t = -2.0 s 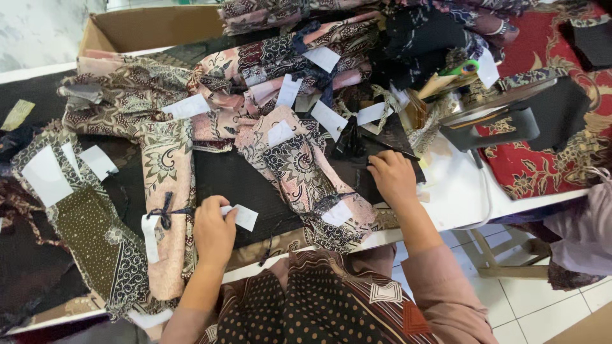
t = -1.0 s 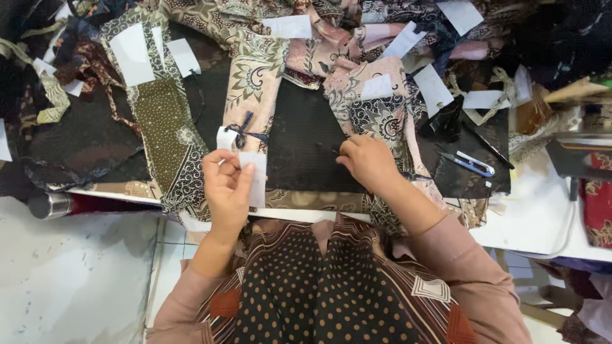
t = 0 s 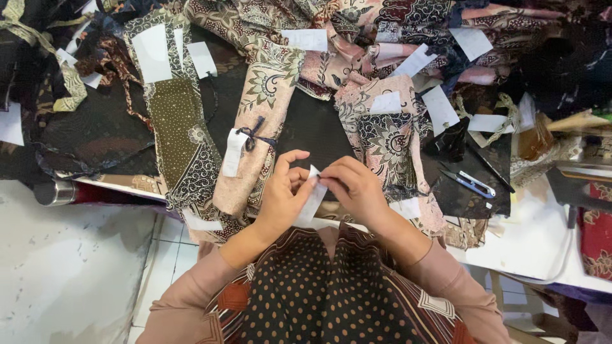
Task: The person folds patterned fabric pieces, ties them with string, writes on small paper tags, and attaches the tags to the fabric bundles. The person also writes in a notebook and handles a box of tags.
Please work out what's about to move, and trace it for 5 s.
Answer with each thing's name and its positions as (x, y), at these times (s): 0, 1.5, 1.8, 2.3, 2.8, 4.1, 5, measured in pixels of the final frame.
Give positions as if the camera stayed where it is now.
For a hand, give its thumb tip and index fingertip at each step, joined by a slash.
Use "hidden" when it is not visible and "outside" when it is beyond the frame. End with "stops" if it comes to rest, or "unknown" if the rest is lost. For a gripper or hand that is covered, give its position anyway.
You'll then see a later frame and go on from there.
white paper tag: (311, 198) (326, 222) (333, 227) (320, 210) (315, 219) (322, 226) (332, 199)
thin dark string: (318, 176) (337, 195) (334, 196) (329, 197) (325, 198) (342, 191) (328, 174)
left hand: (314, 182)/(305, 156) (331, 190)/(331, 190) (332, 196)/(333, 194) (319, 179)/(323, 181) (329, 204)/(317, 162) (334, 194)/(335, 186) (327, 179)/(328, 160)
right hand: (324, 182)/(325, 175) (341, 196)/(342, 193) (344, 198)/(344, 198) (340, 204)/(337, 196) (346, 178)/(348, 176) (346, 187)/(347, 183) (336, 184)/(335, 175)

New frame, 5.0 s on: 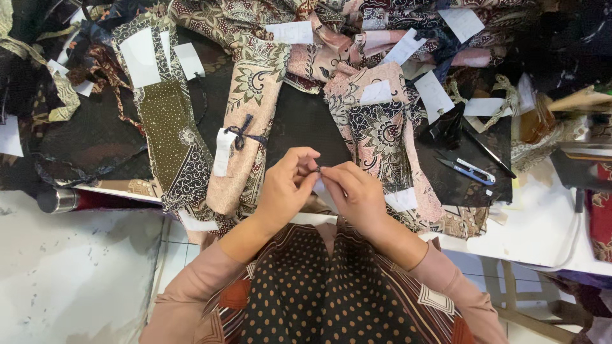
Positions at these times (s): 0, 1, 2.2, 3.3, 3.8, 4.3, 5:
white paper tag: (323, 194) (313, 197) (280, 162) hidden (292, 189) (294, 184) (311, 135)
thin dark string: (318, 169) (310, 176) (288, 147) hidden hidden hidden (284, 139)
pink and black batik fabric stack: (381, 141) (381, 141) (378, 122) (324, 161) (320, 162) stops
left hand: (317, 174)/(316, 155) (281, 155)/(280, 157) (358, 132)/(369, 119) (287, 154)/(289, 149) (286, 152)/(285, 150) (286, 154)/(279, 158) (302, 159)/(308, 144)
right hand: (327, 179)/(325, 170) (332, 188)/(333, 188) (392, 168)/(406, 132) (359, 176)/(363, 167) (342, 128)/(345, 119) (330, 155)/(334, 133) (358, 143)/(364, 140)

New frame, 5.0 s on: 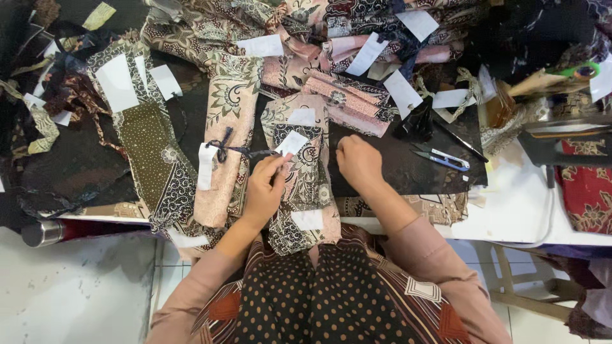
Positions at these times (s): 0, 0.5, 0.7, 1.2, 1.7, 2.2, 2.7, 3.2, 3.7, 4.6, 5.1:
white paper tag: (290, 146) (310, 138) (313, 137) (321, 154) (329, 170) (337, 185) (337, 187) (339, 196) (342, 206) (294, 180) (287, 164)
thin dark string: (265, 153) (291, 157) (298, 161) (303, 159) (308, 158) (312, 157) (309, 168) (317, 170) (312, 174) hidden hidden
left hand: (284, 170)/(289, 156) (309, 172)/(310, 161) (310, 174)/(309, 166) (303, 169)/(301, 164) (295, 142)/(290, 139) (307, 167)/(304, 168) (302, 171)/(296, 171) (311, 173)/(314, 175) (306, 172)/(307, 173) (298, 169)/(302, 165) (302, 176)/(295, 155)
right hand: (338, 150)/(343, 147) (298, 163)/(297, 158) (303, 156)/(289, 146) (311, 168)/(312, 158) (313, 163)/(308, 152) (318, 161)/(319, 160) (318, 163)/(319, 161) (326, 168)/(323, 165) (322, 172)/(322, 170) (314, 173)/(312, 167) (307, 183)/(307, 174)

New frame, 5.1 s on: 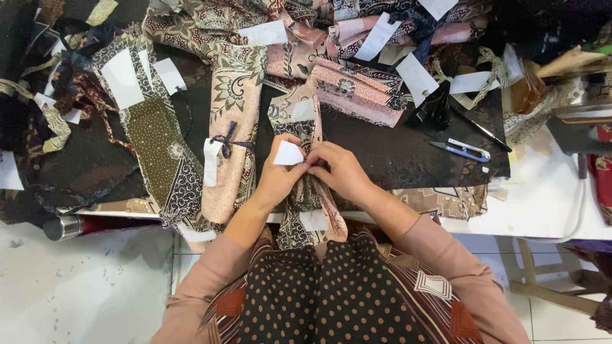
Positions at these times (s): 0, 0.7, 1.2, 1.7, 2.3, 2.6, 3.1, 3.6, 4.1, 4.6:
white paper tag: (289, 154) (303, 188) (309, 180) (295, 190) (301, 190) (302, 188) (309, 179) (195, 196) (93, 207) (93, 207)
pink and black batik fabric stack: (306, 170) (302, 163) (303, 162) (302, 161) (298, 165) (298, 164) (278, 161) (124, 165) (42, 210) (42, 210)
red patterned fabric strip: (96, 105) (96, 105) (96, 105) (96, 105) (96, 105) (96, 105) (96, 105) (96, 105) (67, 119) (40, 126)
left hand: (307, 165)/(298, 143) (309, 180)/(288, 149) (295, 164)/(292, 135) (297, 159)/(300, 152) (300, 162)/(300, 158) (294, 161)/(298, 151) (283, 156)/(268, 138) (183, 150)/(174, 135) (106, 146)/(109, 153) (105, 172)/(95, 165)
right hand: (312, 172)/(311, 163) (314, 178)/(304, 166) (310, 181)/(303, 167) (311, 174)/(305, 163) (310, 170)/(306, 163) (312, 172)/(301, 162) (318, 181)/(314, 160) (259, 198)/(244, 164) (180, 132)/(194, 126) (165, 91)/(173, 90)

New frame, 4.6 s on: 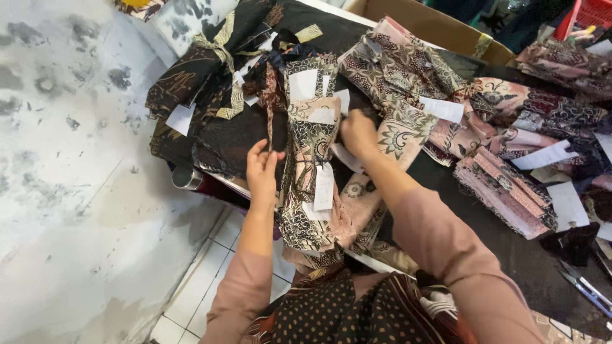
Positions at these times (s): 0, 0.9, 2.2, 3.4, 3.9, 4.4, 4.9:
white paper tag on navy string: (341, 100) hidden (307, 134) (313, 127) (317, 122) (321, 116) hidden
red patterned fabric strip: (271, 103) (232, 103) stops
left hand: (273, 154)/(267, 144) (273, 172)/(261, 164) (320, 182)/(320, 168) (296, 147)/(304, 139) (319, 158)/(322, 155) (304, 151)/(303, 145) (306, 161)/(291, 124)
right hand: (346, 116)/(350, 118) (390, 138)/(388, 143) (324, 140)/(327, 137) (350, 158)/(356, 156) (318, 142)/(301, 111) (317, 156)/(310, 141) (319, 162)/(314, 155)

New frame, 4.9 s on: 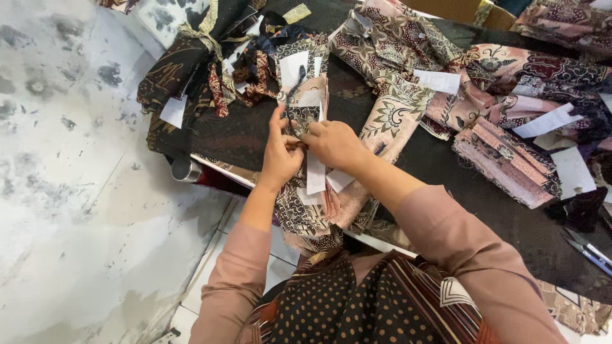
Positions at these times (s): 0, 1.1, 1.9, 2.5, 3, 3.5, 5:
white paper tag: (316, 172) (319, 175) (182, 61) (185, 52) hidden hidden hidden
pink and black batik fabric stack: (308, 161) (305, 161) (192, 38) (194, 41) (253, 3) outside hidden
olive dotted batik fabric stack: (298, 148) (295, 152) (172, 38) (175, 47) (225, 13) outside hidden
rolled pink floral bundle with navy tie: (376, 153) (376, 153) (376, 153) (376, 153) (376, 153) (376, 153) (289, 101)
white paper tag on navy string: hidden (338, 127) (241, 37) (229, 58) (245, 36) (219, 20) hidden
left hand: (300, 146)/(282, 109) (309, 184)/(293, 163) (164, 68)/(146, 34) (196, 78)/(157, 36) (211, 30)/outside (190, 36)/outside (281, 100)/(264, 93)
right hand: (313, 146)/(308, 140) (313, 146)/(328, 110) (431, 186)/(449, 148) (450, 197)/(460, 176) (449, 195)/(460, 175) (450, 195)/(460, 176) (509, 170)/(521, 151)

